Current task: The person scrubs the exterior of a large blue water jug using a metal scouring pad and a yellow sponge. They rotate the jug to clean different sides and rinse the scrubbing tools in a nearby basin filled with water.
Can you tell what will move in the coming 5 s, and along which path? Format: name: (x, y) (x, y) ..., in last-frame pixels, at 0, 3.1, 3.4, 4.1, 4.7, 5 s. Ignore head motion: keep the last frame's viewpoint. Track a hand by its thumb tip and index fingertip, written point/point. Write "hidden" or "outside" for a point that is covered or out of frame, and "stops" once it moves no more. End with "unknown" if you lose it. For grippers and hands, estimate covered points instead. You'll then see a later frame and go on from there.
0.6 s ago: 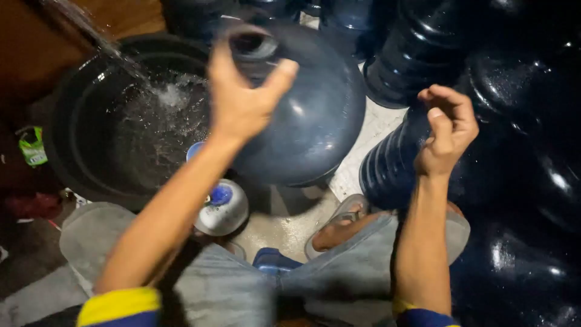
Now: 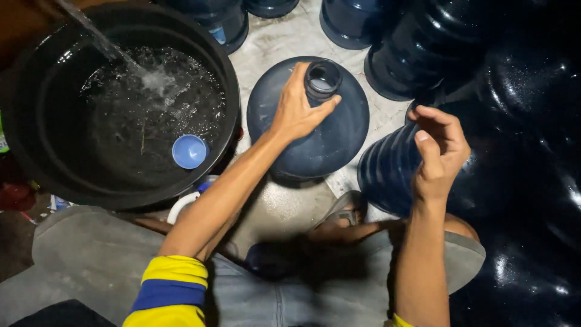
left hand: (338, 96)/(321, 71) (201, 202)/(197, 212) (229, 209)/(217, 200) (235, 207)/(235, 207) (209, 211)/(208, 207) (236, 206)/(227, 205)

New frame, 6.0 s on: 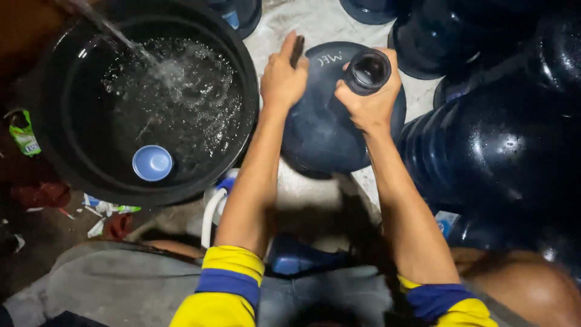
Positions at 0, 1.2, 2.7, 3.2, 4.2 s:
large blue water jug marked MEC: (343, 109) (350, 125) (346, 143) (345, 139) (352, 142)
brown scrub brush with white bristles: (298, 51) (294, 87) (285, 103) (282, 108) (290, 112)
left hand: (308, 69)/(296, 42) (309, 97)/(287, 72) (311, 119)/(282, 81) (300, 129)/(278, 84) (307, 136)/(285, 87)
right hand: (341, 84)/(364, 64) (353, 112)/(376, 92) (354, 153)/(376, 132) (358, 146)/(379, 123) (379, 153)/(400, 128)

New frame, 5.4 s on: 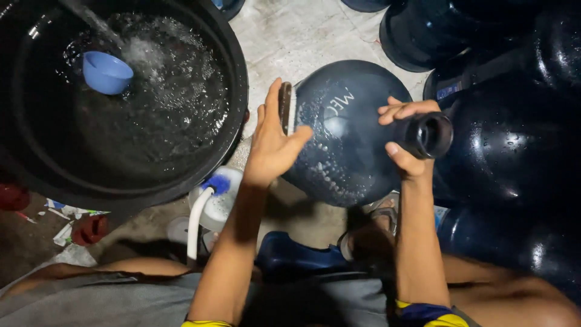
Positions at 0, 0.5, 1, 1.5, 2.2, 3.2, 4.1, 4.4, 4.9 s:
large blue water jug marked MEC: (350, 133) (333, 120) (311, 117) (307, 119) (308, 118) (312, 118) (320, 122) (318, 124) (322, 132)
brown scrub brush with white bristles: (288, 108) (275, 122) hidden hidden hidden hidden hidden hidden hidden
metal mesh scouring pad: hidden hidden hidden hidden (213, 214) (205, 168) (295, 108) (294, 107) (308, 73)
left hand: (304, 134)/(274, 83) (280, 135)/(261, 103) (239, 201)/(231, 205) (244, 192)/(241, 194) (226, 203)/(220, 200) (190, 173)/(188, 146) (301, 137)/(309, 111) (305, 129)/(315, 112) (317, 100)/(315, 84)
right hand: (385, 145)/(401, 116) (344, 110)/(363, 86) (312, 95)/(324, 77) (309, 95)/(323, 78) (313, 93)/(324, 77) (313, 93)/(323, 76) (325, 130)/(342, 105) (329, 136)/(346, 112) (335, 148)/(350, 122)

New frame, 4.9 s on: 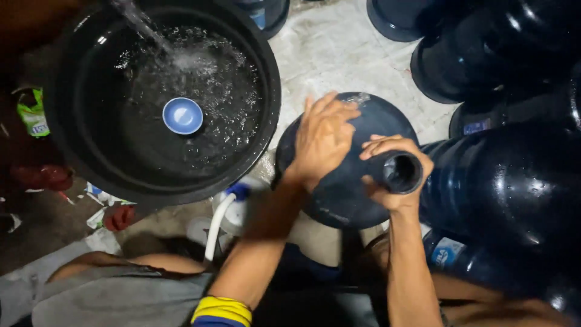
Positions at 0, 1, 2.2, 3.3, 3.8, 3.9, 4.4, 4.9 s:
large blue water jug marked MEC: (350, 160) (357, 143) (365, 139) (352, 138) (360, 132) (354, 141) stops
metal mesh scouring pad: (343, 105) (324, 171) (309, 146) (319, 150) (326, 118) (321, 157) (315, 136) (316, 130)
left hand: (349, 130)/(348, 116) (330, 163)/(313, 146) (320, 149)/(295, 124) (330, 156)/(321, 139) (324, 128)/(327, 117) (332, 153)/(334, 143) (332, 159)/(333, 145) (334, 152)/(329, 139)
right hand: (360, 176)/(377, 154) (371, 115)/(394, 99) (377, 116)/(395, 99) (372, 117)/(391, 100) stops

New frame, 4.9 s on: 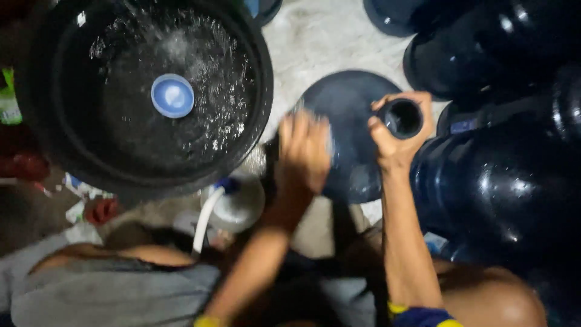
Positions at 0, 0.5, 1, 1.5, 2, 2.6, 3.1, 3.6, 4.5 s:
large blue water jug marked MEC: (350, 136) (354, 142) (358, 144) (353, 150) (353, 150) (343, 144) (344, 137) (344, 138) (337, 129)
metal mesh scouring pad: (312, 127) (316, 113) (310, 142) (330, 185) (315, 119) (307, 127) hidden hidden (149, 226)
left hand: (329, 151)/(325, 137) (316, 124)/(319, 116) (319, 144)/(317, 145) (339, 169)/(339, 166) (334, 142)/(331, 124) (314, 114)/(307, 91) (253, 198)/(245, 190) (222, 203)/(230, 211) (153, 212)/(142, 216)
right hand: (367, 117)/(392, 101) (367, 116)/(392, 101) (369, 121)/(394, 107) (370, 118)/(394, 106) (374, 119)/(397, 108) (355, 95)/(378, 89) (361, 96)/(386, 91) (366, 96)/(389, 90) (373, 85)/(398, 84)

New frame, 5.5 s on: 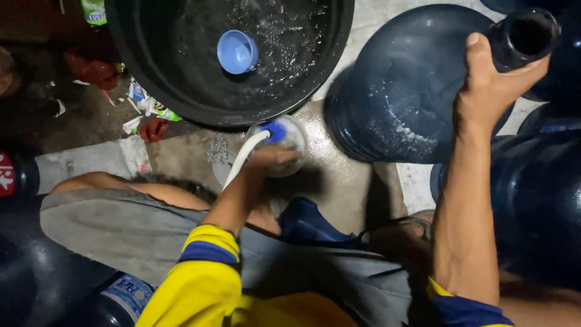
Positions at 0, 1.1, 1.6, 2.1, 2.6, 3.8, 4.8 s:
large blue water jug marked MEC: (422, 85) (431, 88) (443, 88) (437, 91) (447, 88) (423, 85) (441, 81)
brown scrub brush with white bristles: hidden (380, 105) (418, 137) (386, 24) (381, 97) (296, 154) (275, 152)
metal mesh scouring pad: (219, 151) (219, 151) (219, 151) (219, 151) (219, 151) (219, 151) (253, 135)
left hand: (302, 154)/(291, 146) (382, 126)/(374, 77) (424, 128)/(430, 88) (402, 52)/(392, 18) (396, 96)/(375, 57) (302, 161)/(300, 152) (256, 136)/(255, 135)
right hand: (478, 36)/(537, 31) (474, 34)/(510, 26) (470, 41)/(504, 34) (454, 56)/(489, 42) (470, 53)/(501, 39) (468, 41)/(513, 31) (478, 32)/(503, 29)

